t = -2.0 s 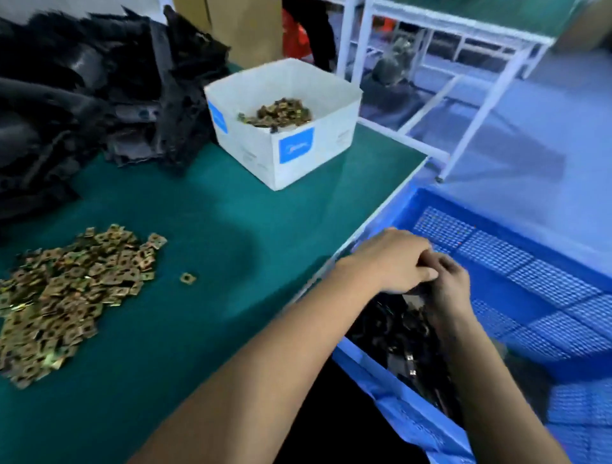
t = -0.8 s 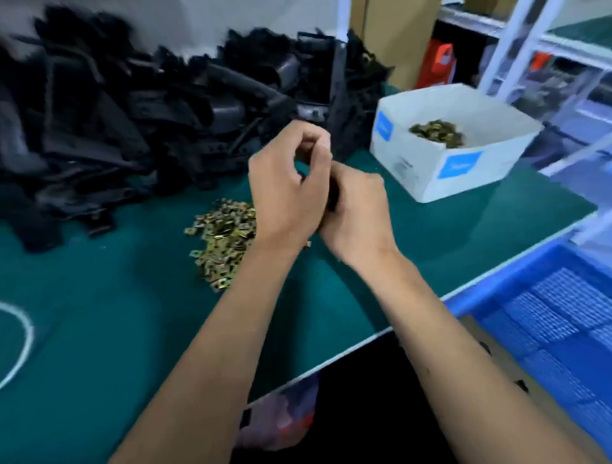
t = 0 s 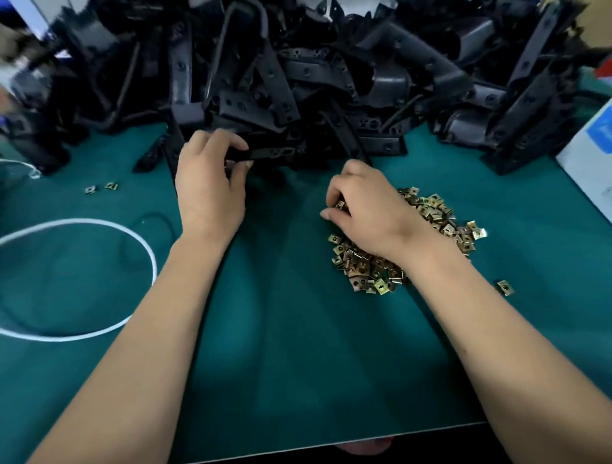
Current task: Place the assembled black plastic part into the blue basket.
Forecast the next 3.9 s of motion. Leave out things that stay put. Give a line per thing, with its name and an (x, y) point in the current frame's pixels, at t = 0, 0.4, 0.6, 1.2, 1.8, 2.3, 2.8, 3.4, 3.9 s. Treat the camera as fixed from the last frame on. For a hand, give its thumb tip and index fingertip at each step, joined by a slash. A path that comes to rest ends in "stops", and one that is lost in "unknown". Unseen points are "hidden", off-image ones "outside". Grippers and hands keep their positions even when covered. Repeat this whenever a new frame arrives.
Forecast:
black plastic bracket: (244, 156) (204, 150) (225, 175) (286, 190) (291, 180) (292, 184) (296, 184) (281, 178) (302, 193)
brass metal clip: hidden hidden hidden (336, 162) (319, 182) (310, 190) (311, 195) (297, 184) (317, 205)
left hand: (241, 164)/(239, 151) (169, 96)/(187, 108) (213, 125)/(239, 136) (304, 216)/(293, 160) (322, 209)/(287, 141) (324, 215)/(295, 149) (332, 222)/(301, 150) (316, 206)/(286, 146) (330, 235)/(314, 154)
right hand: (320, 211)/(330, 205) (328, 180)/(337, 181) (328, 191)/(328, 181) (344, 163)/(339, 166) (326, 180)/(322, 179) (314, 192)/(319, 187) (320, 190)/(322, 170) (322, 230)/(331, 226) (332, 176)/(328, 169)

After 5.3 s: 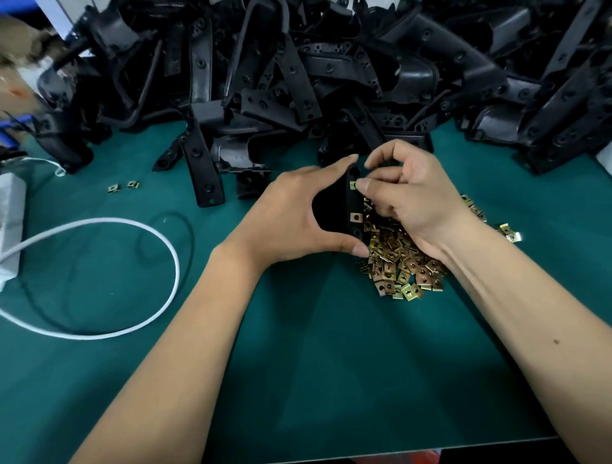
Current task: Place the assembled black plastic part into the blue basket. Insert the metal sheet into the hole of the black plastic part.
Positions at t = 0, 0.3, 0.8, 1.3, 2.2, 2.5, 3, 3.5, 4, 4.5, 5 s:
black plastic bracket: (338, 204) (334, 194) (305, 196) (298, 196) outside outside outside hidden hidden hidden hidden
black plastic bracket: (236, 155) (236, 155) (236, 155) (236, 155) hidden hidden hidden hidden hidden (271, 172) (274, 175)
brass metal clip: (356, 217) (351, 207) (344, 176) (336, 186) hidden hidden hidden hidden hidden hidden hidden
brass metal clip: (354, 185) (346, 176) (322, 151) (317, 158) hidden hidden hidden hidden hidden hidden hidden
left hand: (370, 251)/(352, 157) (367, 236)/(336, 147) (311, 156)/(311, 150) (310, 164)/(313, 152) outside outside outside outside (314, 119)/(314, 139) (282, 174)/(268, 159) (244, 191)/(280, 154)
right hand: (360, 185)/(371, 169) (355, 175)/(360, 178) (339, 188)/(343, 181) (331, 195)/(335, 191) outside outside outside outside (349, 205)/(353, 189) (343, 206)/(360, 189) (366, 184)/(374, 185)

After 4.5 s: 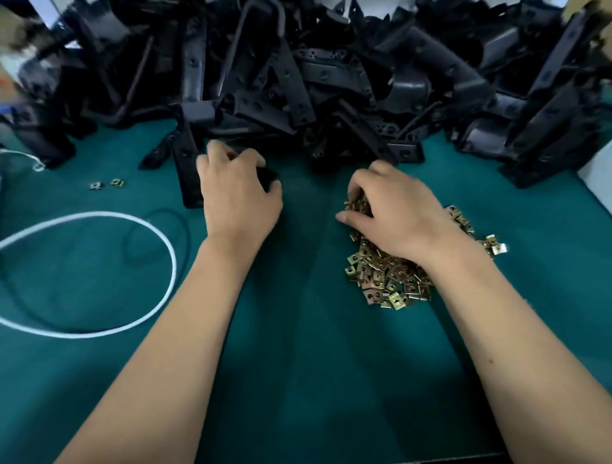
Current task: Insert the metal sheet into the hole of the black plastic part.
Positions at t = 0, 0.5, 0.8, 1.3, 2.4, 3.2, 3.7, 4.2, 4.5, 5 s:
black plastic bracket: (262, 175) (267, 179) (270, 185) (235, 158) (298, 167) (301, 171) (301, 172) (303, 168) (253, 159) (281, 158)
brass metal clip: hidden (361, 206) (370, 167) (366, 173) (352, 168) (354, 167) (354, 167) (352, 160) (298, 143) (321, 139)
left hand: (274, 177)/(260, 162) (234, 193)/(272, 157) (248, 183)/(277, 155) (248, 156)/(212, 143) (321, 164)/(315, 143) (334, 168)/(326, 148) (341, 175)/(333, 152) (344, 173)/(325, 149) (288, 148)/(275, 141) (309, 160)/(292, 135)
right hand: (334, 212)/(351, 195) (357, 191)/(365, 192) (376, 164)/(376, 172) (374, 171)/(378, 173) (364, 170)/(352, 176) (362, 171)/(354, 182) (360, 169)/(357, 184) (356, 160)/(349, 172) (342, 197)/(343, 201) (333, 209)/(341, 200)

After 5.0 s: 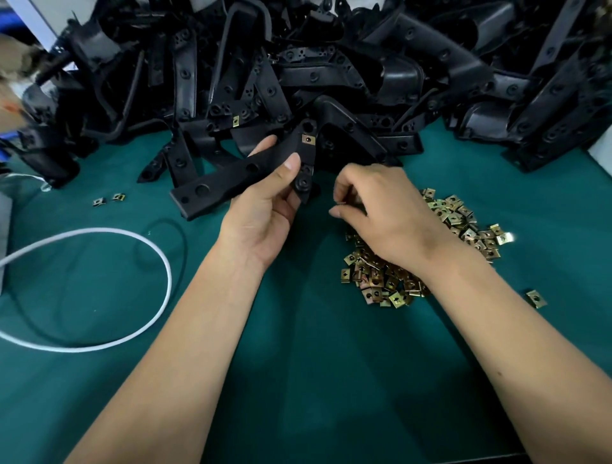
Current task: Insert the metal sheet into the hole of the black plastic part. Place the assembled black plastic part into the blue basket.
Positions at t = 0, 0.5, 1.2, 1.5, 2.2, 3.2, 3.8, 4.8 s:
black plastic bracket: (266, 163) (270, 167) (279, 169) (281, 168) (272, 166) (304, 217) (335, 210) outside
brass metal clip: (309, 140) (312, 136) (326, 145) (330, 144) (312, 137) hidden hidden hidden
brass metal clip: hidden hidden (330, 178) (328, 176) (317, 168) hidden hidden hidden
left hand: (297, 162)/(280, 138) (298, 161)/(287, 138) (310, 166)/(300, 140) (314, 168)/(306, 140) (298, 169)/(283, 143) (312, 164)/(314, 171) (338, 140)/(323, 168) outside
right hand: (328, 209)/(335, 200) (329, 179)/(324, 172) (334, 177)/(335, 179) (335, 180)/(340, 170) (310, 188)/(324, 177) (323, 176)/(321, 187) (344, 156)/(345, 172) outside

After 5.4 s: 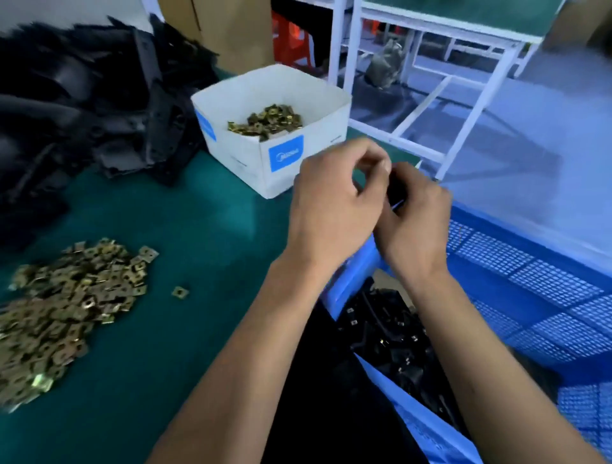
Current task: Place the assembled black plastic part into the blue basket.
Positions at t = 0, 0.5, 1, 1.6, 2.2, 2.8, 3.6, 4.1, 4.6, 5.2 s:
left hand: (379, 165)/(385, 168) outside outside outside outside outside outside outside outside outside
right hand: (377, 181)/(370, 191) outside outside outside outside outside outside outside outside outside

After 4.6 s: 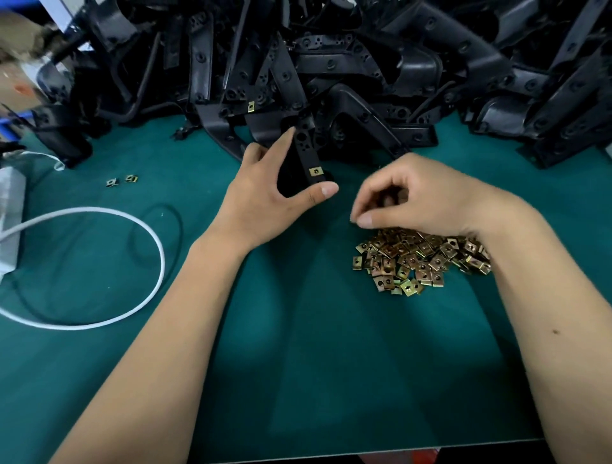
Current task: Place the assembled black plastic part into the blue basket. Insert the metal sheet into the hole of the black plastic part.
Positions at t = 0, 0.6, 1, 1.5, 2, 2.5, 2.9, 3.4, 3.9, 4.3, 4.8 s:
black plastic bracket: (300, 163) (308, 169) (313, 171) (323, 174) (323, 173) (326, 175) (333, 175) (329, 157) outside outside outside
brass metal clip: (317, 171) (324, 178) (328, 181) (337, 190) (337, 187) (340, 190) (347, 191) (344, 174) hidden hidden hidden
brass metal clip: hidden hidden (352, 180) (353, 168) (351, 158) (348, 158) (342, 159) (335, 143) outside hidden hidden
left hand: (333, 185)/(291, 124) (338, 192)/(302, 130) (342, 197)/(309, 132) (348, 211)/(322, 133) (349, 210)/(324, 131) (353, 214)/(327, 128) (362, 215)/(329, 126) (369, 194)/(311, 114) outside outside outside
right hand: (355, 221)/(353, 219) (352, 206)/(355, 207) (356, 178)/(355, 174) (358, 167)/(349, 162) (357, 162)/(352, 161) (354, 155)/(353, 167) (348, 154)/(351, 172) (364, 148)/(354, 164) outside outside outside

